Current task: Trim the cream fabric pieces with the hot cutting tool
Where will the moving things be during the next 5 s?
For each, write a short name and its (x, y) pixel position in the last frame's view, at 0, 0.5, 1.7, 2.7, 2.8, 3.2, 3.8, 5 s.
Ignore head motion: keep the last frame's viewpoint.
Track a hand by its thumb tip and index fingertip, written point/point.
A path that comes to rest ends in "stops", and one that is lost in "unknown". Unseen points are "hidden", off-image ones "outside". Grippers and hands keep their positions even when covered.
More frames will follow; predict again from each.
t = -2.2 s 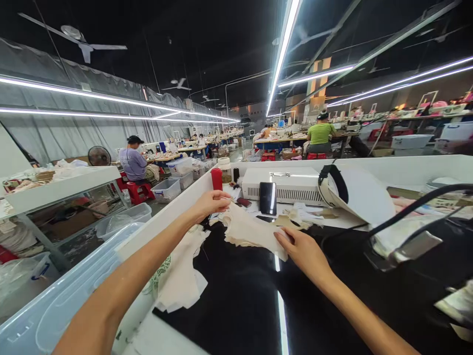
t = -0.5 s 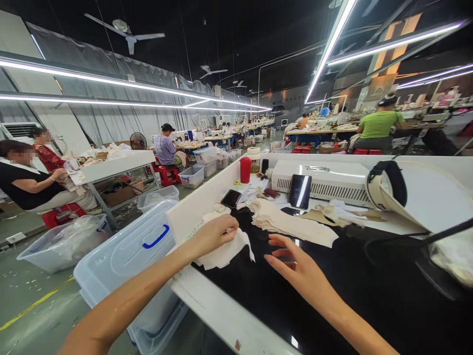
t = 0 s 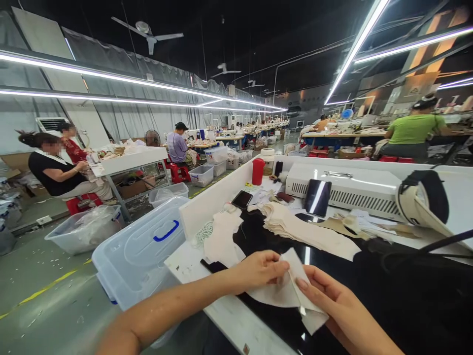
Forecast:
cream fabric piece: (285, 288) (285, 298) (297, 289) (288, 284) (287, 284) (288, 283) (289, 285) (280, 280)
black corded hot cutting tool: outside outside outside outside outside outside outside (455, 329)
left hand: (298, 271)/(286, 269) (303, 273)/(289, 283) (309, 335)/(307, 317) (319, 339)/(316, 347) (322, 341)/(317, 350) (325, 342)/(322, 351) (324, 342)/outside (325, 338)/(323, 334)

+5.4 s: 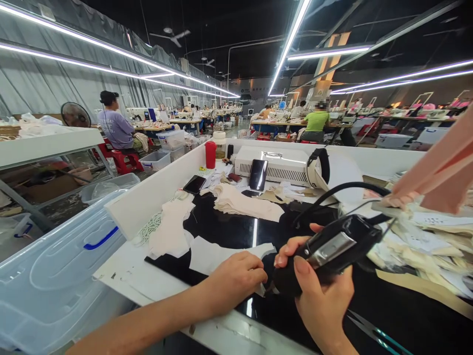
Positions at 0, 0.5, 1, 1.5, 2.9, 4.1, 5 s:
black corded hot cutting tool: (329, 252) (344, 245) (345, 245) (351, 247) (336, 243) (327, 242) (321, 256)
left hand: (259, 281)/(262, 284) (261, 281)/(263, 286) (262, 289)/(262, 293) (260, 294)/(259, 296) (256, 291)/(258, 292) (254, 290)/(257, 293) (255, 298)/(260, 296)
right hand: (289, 249)/(312, 229) (293, 249)/(314, 226) (293, 249)/(316, 227) (294, 249)/(315, 228) (293, 246)/(313, 225) (286, 241)/(309, 231) (287, 252)/(306, 247)

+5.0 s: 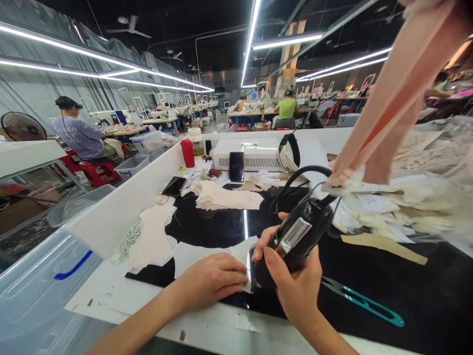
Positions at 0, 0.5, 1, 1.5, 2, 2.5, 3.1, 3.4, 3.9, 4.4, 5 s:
cream fabric piece: (214, 253) (216, 262) (211, 268) (203, 276) stops
black corded hot cutting tool: (297, 235) (306, 252) (330, 207) (302, 202) (303, 204) (312, 206) (318, 206) (322, 204) (316, 205) (323, 208) (317, 213)
left hand: (244, 288)/(249, 285) (248, 311)/(253, 297) (243, 312)/(251, 305) (258, 266)/(252, 273) (255, 258)/(253, 271) (260, 261)/(256, 271) (265, 265)/(258, 274) (266, 265)/(260, 272) (265, 263)/(261, 271) (264, 265)/(260, 271) (263, 268)/(259, 271)
right hand: (262, 241)/(277, 232) (273, 254)/(292, 230) (292, 212)/(312, 199) (269, 210)/(286, 207) (270, 211)/(286, 209) (277, 212)/(296, 207) (284, 212)/(300, 199) (287, 212)/(305, 197) (281, 212)/(298, 209) (284, 215)/(302, 202) (281, 217)/(296, 203)

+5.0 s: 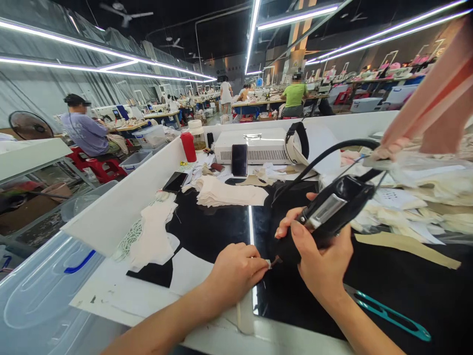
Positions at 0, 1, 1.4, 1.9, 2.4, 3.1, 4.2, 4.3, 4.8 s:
black corded hot cutting tool: (329, 213) (346, 213) (340, 213) (341, 212) (341, 213) (340, 213) (320, 205) (321, 205) (331, 205)
left hand: (267, 267)/(263, 270) (251, 273)/(253, 279) (249, 274)/(257, 281) (256, 275)/(256, 276) (251, 269)/(256, 274) (249, 275)/(262, 280) (257, 279)/(265, 279) stops
right hand: (287, 217)/(304, 201) (296, 219)/(320, 210) (292, 220)/(317, 215) (292, 220)/(317, 213) (291, 220)/(319, 213) (291, 222)/(318, 214) (278, 213)/(301, 198) (278, 213)/(301, 198) (288, 213)/(313, 196)

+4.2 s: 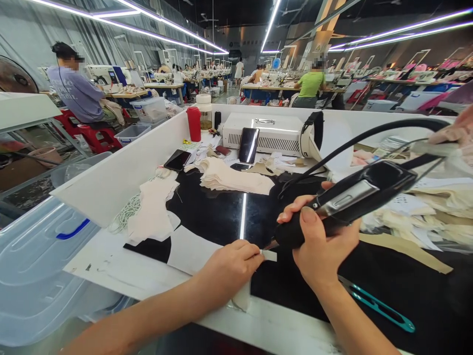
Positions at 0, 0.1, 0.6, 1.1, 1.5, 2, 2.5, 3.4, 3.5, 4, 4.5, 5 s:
cream fabric piece: (204, 253) (205, 253) (203, 253) (202, 252) (203, 252) (202, 252) (202, 253) (202, 252) (202, 253) (207, 250) (210, 249) (217, 253)
black corded hot cutting tool: (349, 199) (350, 199) (362, 201) (373, 207) (364, 203) (367, 204) (372, 206) (377, 214) (373, 212) (392, 238) (409, 256) (398, 246)
left hand: (253, 263)/(262, 264) (253, 263)/(261, 263) (253, 262)/(261, 263) (252, 261)/(263, 260) (252, 262)/(261, 262) (253, 261)/(263, 258) (252, 262)/(261, 260) (250, 259)/(261, 261) (249, 259)/(262, 260) (229, 259)/(243, 267) (247, 271)/(244, 271) (275, 327)/(262, 268)
right hand: (298, 203)/(322, 190) (298, 203)/(323, 190) (310, 203)/(336, 189) (314, 207)/(341, 190) (308, 205)/(335, 191) (313, 205)/(338, 190) (316, 206)/(340, 191) (319, 213)/(343, 196) (316, 212)/(340, 196) (318, 231)/(355, 213) (321, 244)/(364, 226) (329, 235)/(360, 214)

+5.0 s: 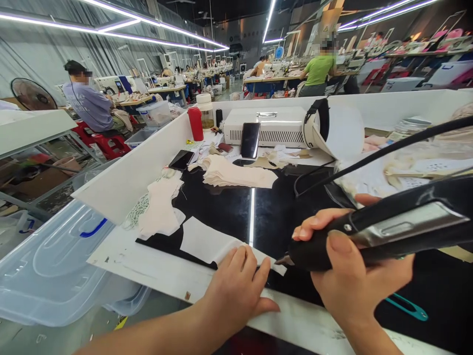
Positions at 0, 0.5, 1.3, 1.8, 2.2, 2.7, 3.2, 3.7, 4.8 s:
cream fabric piece: (222, 247) (223, 247) (223, 244) (224, 243) (225, 243) (223, 242) (223, 242) (231, 249) (236, 246)
black corded hot cutting tool: (388, 228) (344, 201) (332, 200) (330, 199) (319, 192) (313, 189) (318, 190) (356, 207) (384, 229)
left hand: (281, 315)/(266, 259) (288, 320)/(266, 259) (265, 298)/(259, 262) (264, 311)/(261, 264) (262, 314)/(260, 265) (259, 315)/(258, 266) (258, 312)/(257, 266) (213, 254)/(237, 253) (238, 253)/(235, 246)
right hand: (319, 221)/(354, 199) (290, 204)/(317, 187) (279, 207)/(308, 188) (277, 204)/(306, 186) (273, 197)/(297, 181) (270, 197)/(290, 186) (273, 196)/(293, 187) (296, 212)/(321, 190) (318, 230)/(340, 200)

